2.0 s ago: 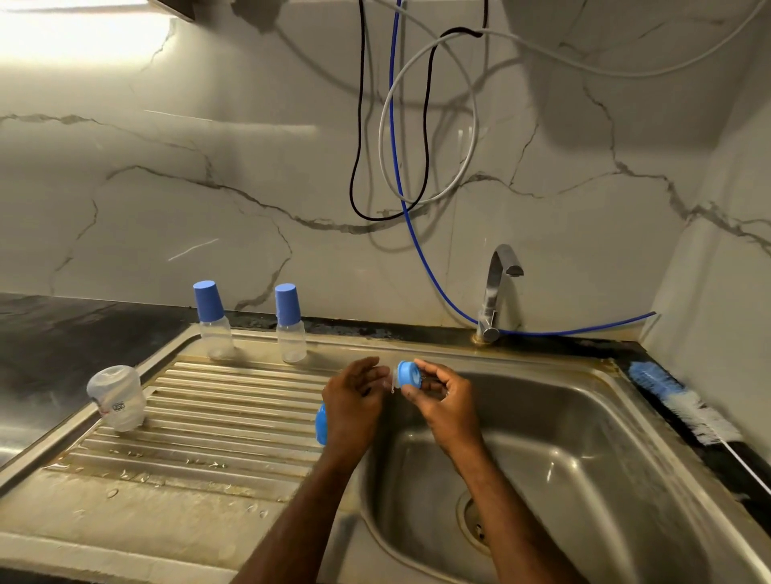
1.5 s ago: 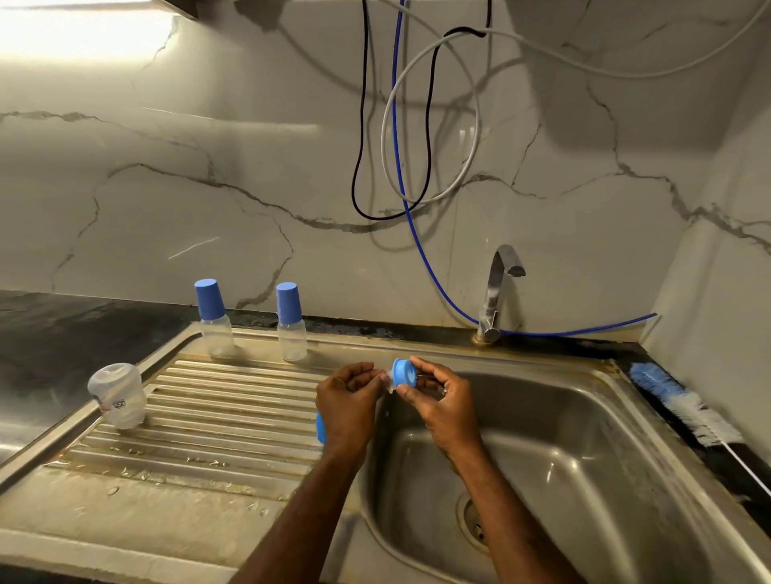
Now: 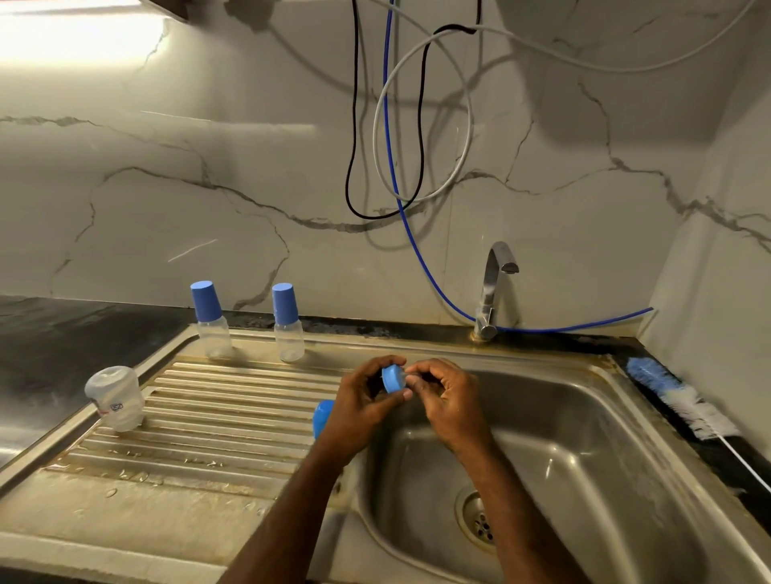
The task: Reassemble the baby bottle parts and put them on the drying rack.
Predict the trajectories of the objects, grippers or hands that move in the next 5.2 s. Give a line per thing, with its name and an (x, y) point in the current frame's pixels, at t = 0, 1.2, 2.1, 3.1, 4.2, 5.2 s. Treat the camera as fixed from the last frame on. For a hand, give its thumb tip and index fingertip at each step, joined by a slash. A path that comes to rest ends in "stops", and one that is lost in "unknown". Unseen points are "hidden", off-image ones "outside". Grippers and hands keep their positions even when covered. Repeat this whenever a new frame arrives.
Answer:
light blue screw ring: (393, 379) (402, 389) (398, 396) (389, 396) (231, 390) (347, 360)
clear silicone nipple: (407, 378) (418, 387) (414, 388) (403, 388) hidden (363, 359)
clear printed baby bottle: (116, 399) (116, 399) (116, 399) (116, 399) (116, 399) (274, 356)
left hand: (410, 391)/(403, 360) (401, 385)/(412, 369) (396, 375)/(410, 382) (385, 369)/(410, 390) (222, 398)/(232, 375) (285, 357)/(263, 343)
right hand: (409, 378)/(407, 371) (418, 379)/(416, 373) (407, 392)/(404, 375) (401, 399)/(398, 375) (231, 402)/(239, 373) (347, 367)/(345, 345)

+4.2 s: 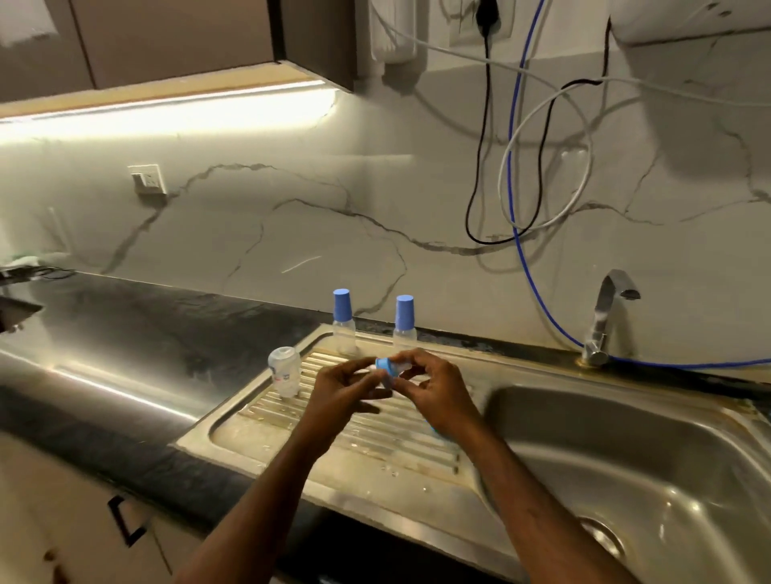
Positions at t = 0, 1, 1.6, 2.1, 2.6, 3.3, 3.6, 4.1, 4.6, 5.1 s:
light blue screw ring: (385, 370) (468, 362) (577, 382) (567, 389) (556, 388) (547, 399) (539, 397) (535, 394) (535, 394) (539, 412)
clear silicone nipple: hidden (483, 363) (594, 378) (584, 385) (573, 391) (560, 400) (560, 397) (549, 392) (556, 392) (555, 406)
clear printed baby bottle: (284, 371) (410, 351) (550, 401) (540, 398) (534, 390) (527, 406) (520, 407) (517, 405) (517, 404) (519, 416)
left hand: (383, 373)/(384, 359) (419, 352)/(400, 339) (563, 398)/(558, 377) (568, 406)/(546, 382) (568, 401)/(545, 381) (558, 413)/(542, 388) (549, 405)/(532, 389) (543, 403)/(523, 386) (545, 399)/(537, 391) (547, 400)/(545, 410)
right hand: (385, 379)/(389, 358) (468, 367)/(467, 349) (585, 390)/(585, 369) (582, 386)/(566, 379) (564, 393)/(563, 381) (565, 396)/(559, 389) (559, 402)/(553, 387) (546, 395)/(546, 386) (555, 400)/(553, 375) (554, 407)/(547, 395)

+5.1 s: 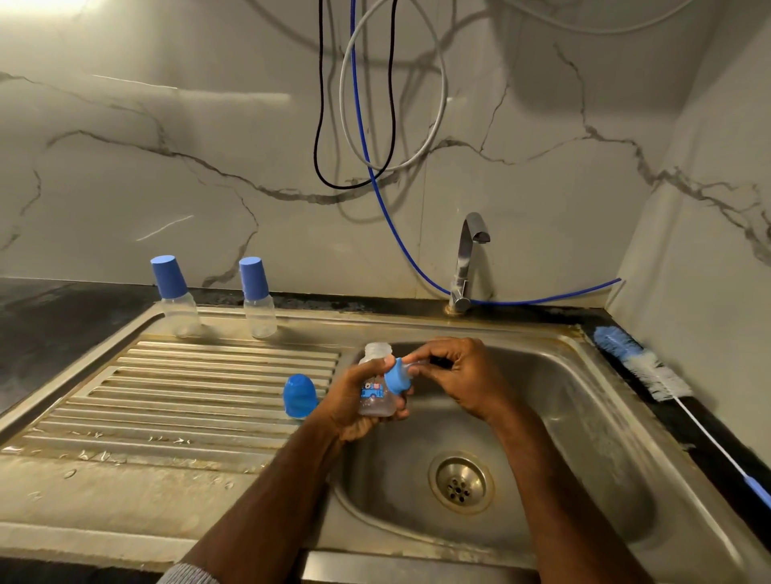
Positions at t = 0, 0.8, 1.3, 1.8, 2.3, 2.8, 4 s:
light blue screw ring: (398, 377) (425, 355) (418, 369) (427, 365) (420, 370) (442, 365) (313, 346)
clear silicone nipple: (412, 368) (442, 348) (437, 362) (447, 359) (439, 364) hidden (327, 323)
clear printed baby bottle: (377, 384) (390, 373) (393, 377) (397, 373) (394, 378) (417, 379) (292, 375)
left hand: (401, 365)/(408, 371) (409, 372)/(400, 353) (420, 391)/(404, 354) (424, 380)/(408, 352) (419, 390)/(406, 353) (440, 381)/(431, 355) (310, 363)/(298, 349)
right hand: (411, 369)/(405, 358) (428, 365)/(429, 342) (422, 378)/(421, 354) (428, 363)/(428, 353) (424, 382)/(421, 355) (447, 323)/(427, 319) (329, 337)/(335, 326)

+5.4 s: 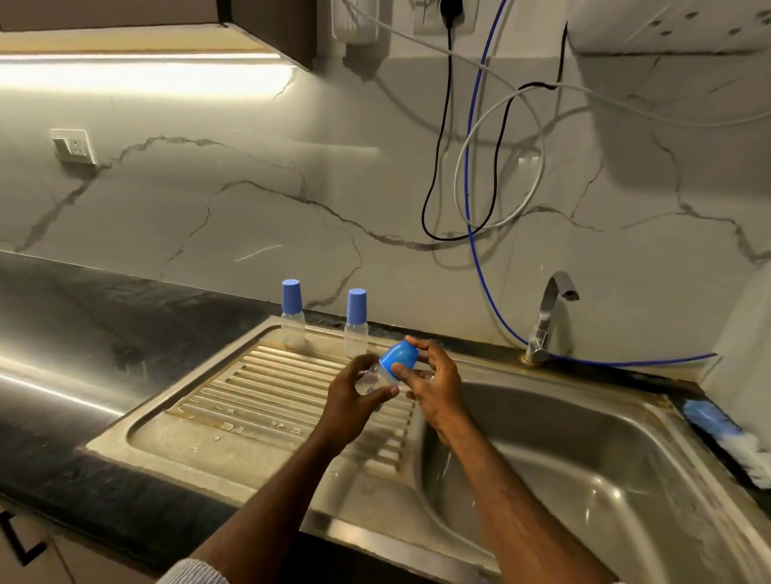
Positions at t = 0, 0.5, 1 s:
clear printed baby bottle: (376, 378) (412, 355) (409, 353)
blue dome cap: (400, 358) (416, 329) (413, 326)
left hand: (400, 389)/(387, 359) (390, 368)/(381, 356) (386, 370)/(381, 359)
right hand: (392, 365)/(407, 341) (411, 337)/(422, 317) (408, 335)/(419, 314)

